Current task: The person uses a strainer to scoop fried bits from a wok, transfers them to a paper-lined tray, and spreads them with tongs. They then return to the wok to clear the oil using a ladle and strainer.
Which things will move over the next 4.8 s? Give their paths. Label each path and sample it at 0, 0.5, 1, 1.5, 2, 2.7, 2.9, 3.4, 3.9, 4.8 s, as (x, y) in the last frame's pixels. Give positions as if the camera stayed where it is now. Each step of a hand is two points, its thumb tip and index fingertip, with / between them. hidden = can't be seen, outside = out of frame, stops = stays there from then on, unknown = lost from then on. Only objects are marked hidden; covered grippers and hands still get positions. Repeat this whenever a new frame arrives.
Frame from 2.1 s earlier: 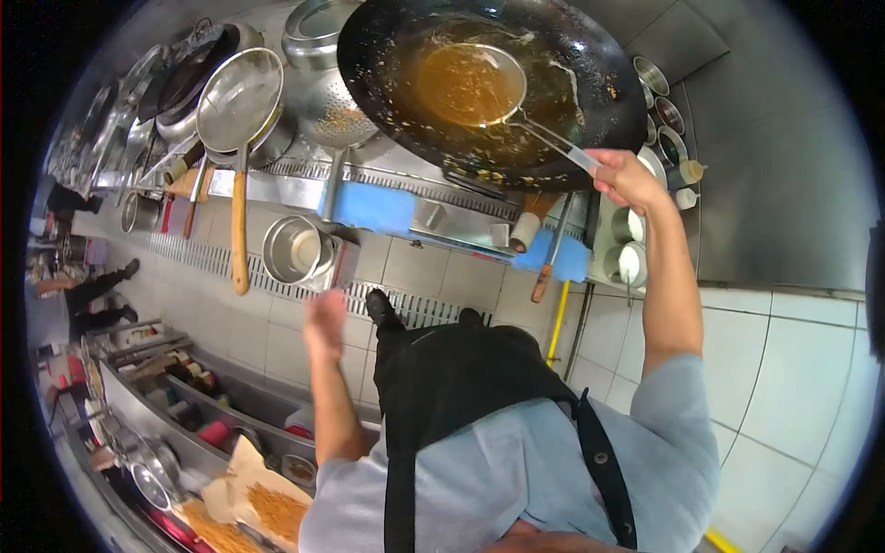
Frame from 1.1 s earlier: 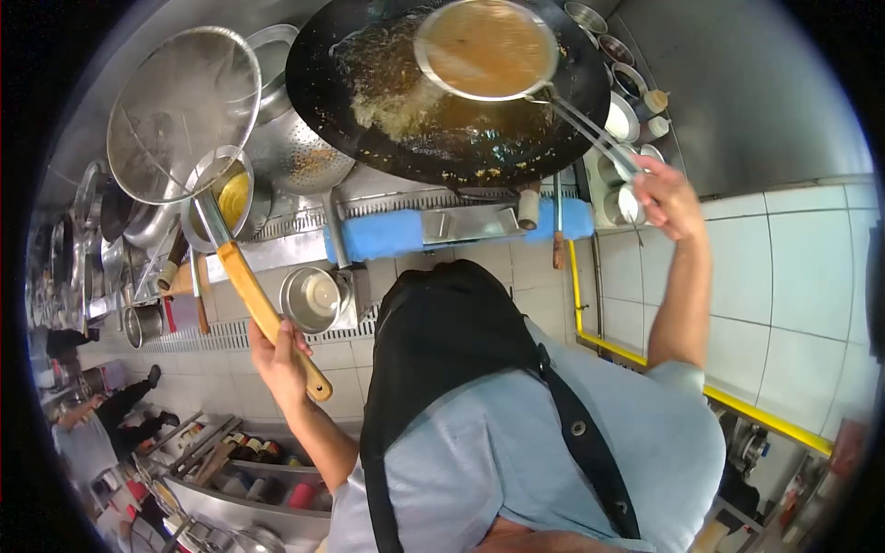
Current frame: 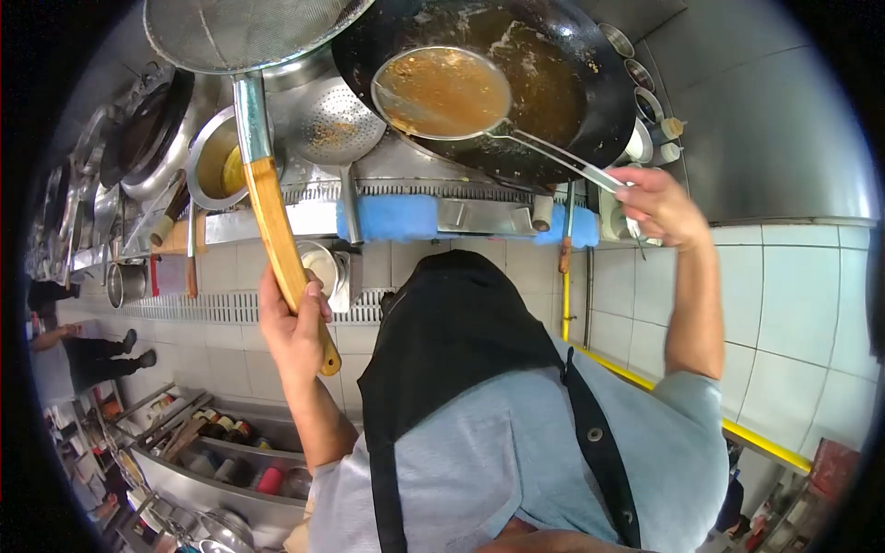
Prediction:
all-metal fine mesh skimmer: (448, 95) (587, 34) (496, 35) (453, 56) (473, 79) (510, 1) outside (608, 19) (516, 66) (541, 84)
wooden-handled mesh strainer: (252, 48) (277, 20) (293, 20) (286, 24) (313, 19) (495, 36) (483, 30) outside outside (399, 1)
left hand: (309, 281)/(285, 249) (324, 264)/(298, 232) (341, 257)/(313, 227) (340, 250)/(309, 223) (338, 234)/(310, 206) (477, 127)/(477, 130) (468, 134)/(465, 136) (404, 129)/(402, 126) (389, 148)/(385, 129) (380, 185)/(378, 154)
right hand: (620, 190)/(604, 177) (647, 119)/(649, 106) (571, 103)/(566, 95) (570, 143)/(560, 130) (609, 200)/(595, 183) (612, 117)/(603, 84) (606, 118)/(598, 86) (658, 103)/(657, 92) (625, 142)/(612, 130) (658, 227)/(646, 214)

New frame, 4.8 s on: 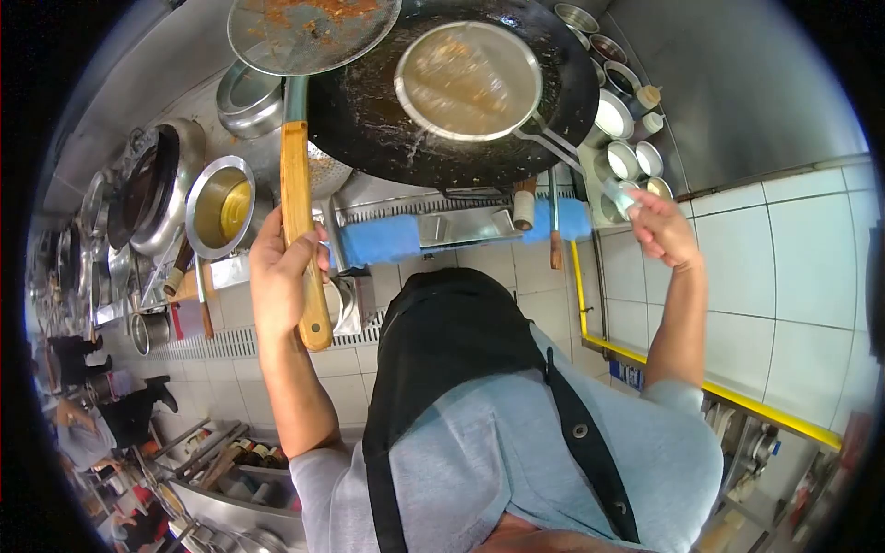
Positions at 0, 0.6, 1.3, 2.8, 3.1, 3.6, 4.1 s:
all-metal fine mesh skimmer: (473, 84) (508, 54) (393, 52) outside outside outside (553, 42)
wooden-handled mesh strainer: (307, 48) (290, 50) (257, 59) (207, 56) (177, 85) (165, 78) (179, 128)
left hand: (311, 230)/(309, 201) (308, 232)/(306, 206) (303, 193)/(303, 183) (166, 148)/(174, 142) (178, 147)/(173, 148) (187, 158)/(183, 157) (228, 251)/(223, 237)
right hand: (629, 207)/(616, 194) (576, 102)/(578, 104) (482, 103)/(473, 100) (580, 164)/(578, 144) (548, 197)/(552, 177) (541, 168)/(549, 152) (636, 122)/(636, 109)

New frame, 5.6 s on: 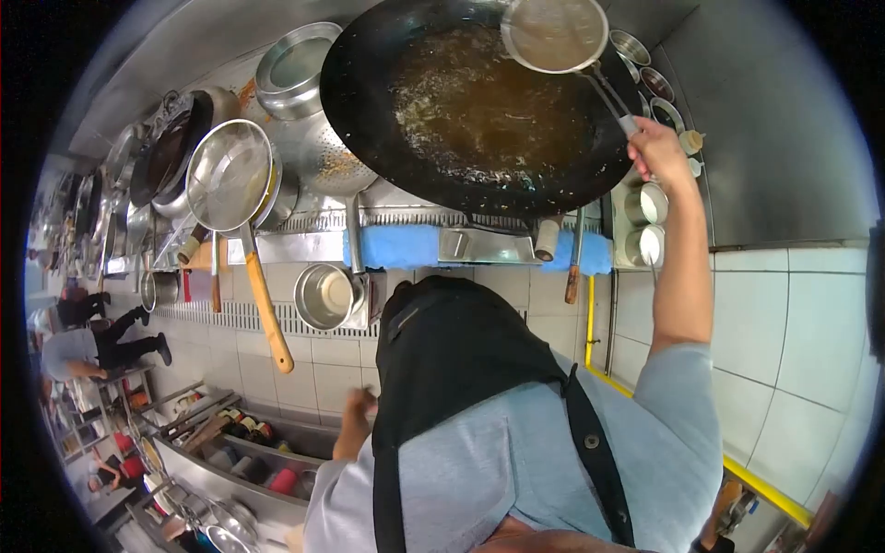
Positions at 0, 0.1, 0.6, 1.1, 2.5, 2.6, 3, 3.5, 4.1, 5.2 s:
all-metal fine mesh skimmer: (557, 35) (575, 33) (464, 67) (433, 136) outside outside (222, 161) (221, 169) (221, 169) hidden
left hand: (366, 393)/(359, 382) (386, 404)/(380, 397) (382, 400)/(382, 400) (407, 426)/(404, 421) (295, 395)/(308, 387) (251, 363)/(267, 344) (277, 330)/(285, 315) (331, 514)/(325, 501) (336, 519)/(339, 515) (323, 517)/(323, 509)
right hand: (627, 131)/(619, 122) (632, 108)/(626, 100) (558, 129)/(548, 123) (565, 212)/(552, 202) outside outside (249, 226)/(257, 201) (240, 274)/(239, 252) (195, 506)/(189, 504) (168, 516)/(172, 515)

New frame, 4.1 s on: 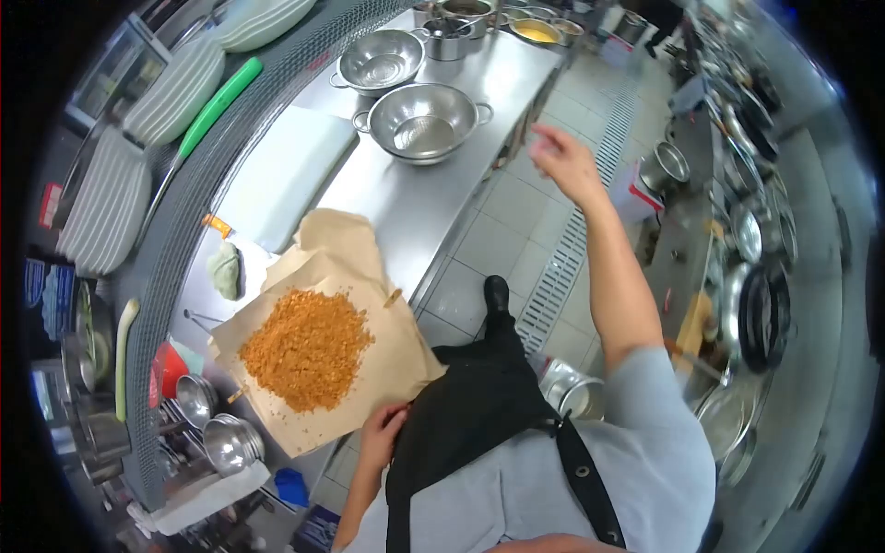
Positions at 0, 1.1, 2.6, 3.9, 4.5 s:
metal tongs: hidden hidden hidden (179, 324) (292, 345)
left hand: (400, 409)/(401, 405) (389, 351)/(397, 346) (439, 466)/(446, 461) (284, 480)/(306, 488) (312, 447)/(301, 450)
right hand: (530, 149)/(530, 127) (484, 12)/(476, 18) (456, 24)/(464, 17) (189, 320)/(177, 316) (312, 353)/(305, 337)

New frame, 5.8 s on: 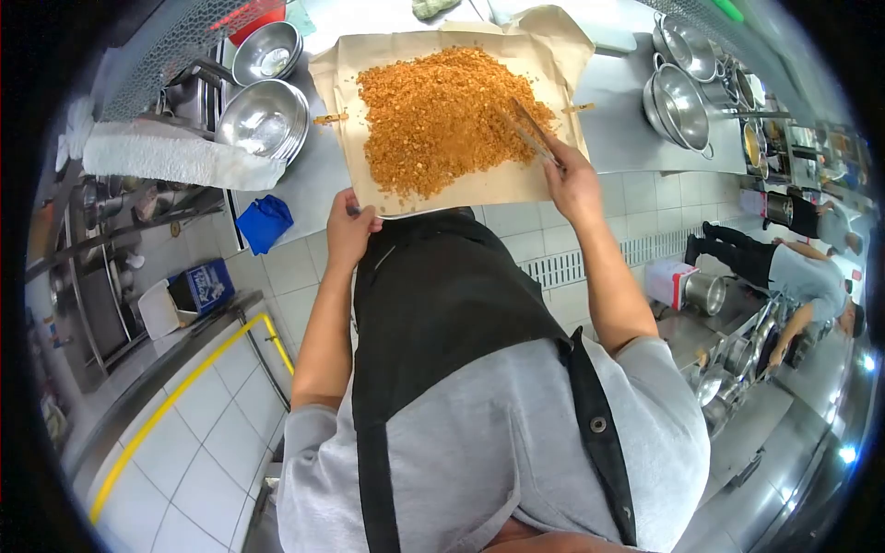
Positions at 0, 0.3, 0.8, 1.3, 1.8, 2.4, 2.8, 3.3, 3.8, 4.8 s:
metal tongs: (534, 133) (478, 146) (525, 144) (434, 109) (540, 110) (508, 155) (493, 168) (440, 157) (508, 107) (532, 186)
right hand: (542, 156)/(544, 133) (480, 153)/(481, 131) (543, 165)/(538, 139) (442, 116)/(439, 96) (547, 127)/(548, 107) (505, 173)/(510, 148) (497, 192)/(506, 167) (449, 175)/(445, 149) (509, 123)/(510, 102) (530, 195)/(539, 175)

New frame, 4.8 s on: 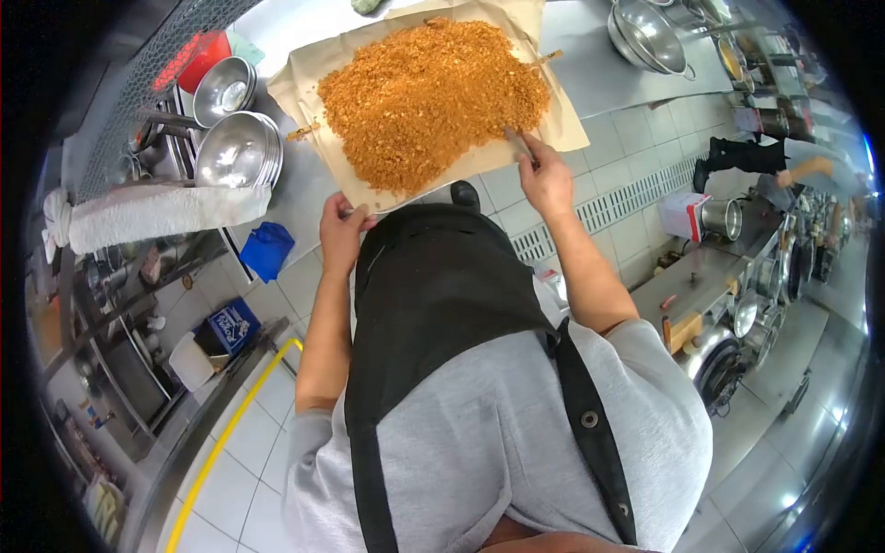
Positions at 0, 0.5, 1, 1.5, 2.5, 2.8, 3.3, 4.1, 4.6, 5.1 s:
metal tongs: (520, 144) (508, 140) (373, 102) (442, 60) (520, 55) (463, 100) (395, 138) (397, 152) (458, 160) (541, 140)
right hand: (520, 153)/(524, 131) (517, 160)/(518, 134) (388, 108)/(381, 88) (461, 76)/(456, 59) (523, 71)/(522, 53) (474, 112)/(472, 94) (409, 141)/(400, 122) (414, 159)/(407, 139) (470, 174)/(464, 151) (548, 158)/(554, 136)

